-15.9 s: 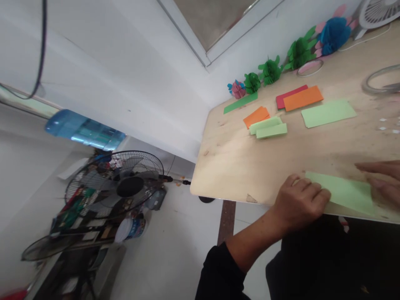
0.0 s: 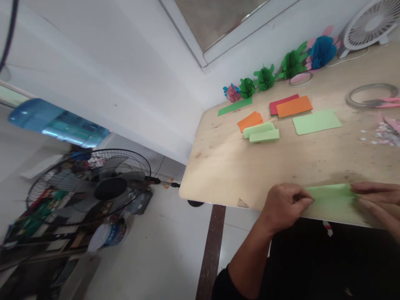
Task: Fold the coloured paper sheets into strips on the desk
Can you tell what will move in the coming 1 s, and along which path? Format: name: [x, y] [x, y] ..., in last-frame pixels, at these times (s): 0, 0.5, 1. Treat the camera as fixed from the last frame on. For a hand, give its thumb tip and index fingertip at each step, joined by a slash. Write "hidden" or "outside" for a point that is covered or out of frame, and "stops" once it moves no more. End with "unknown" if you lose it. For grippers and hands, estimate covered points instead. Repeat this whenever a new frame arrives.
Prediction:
left hand: [312, 202]/[317, 202] [311, 200]/[311, 203] [305, 198]/[307, 186]

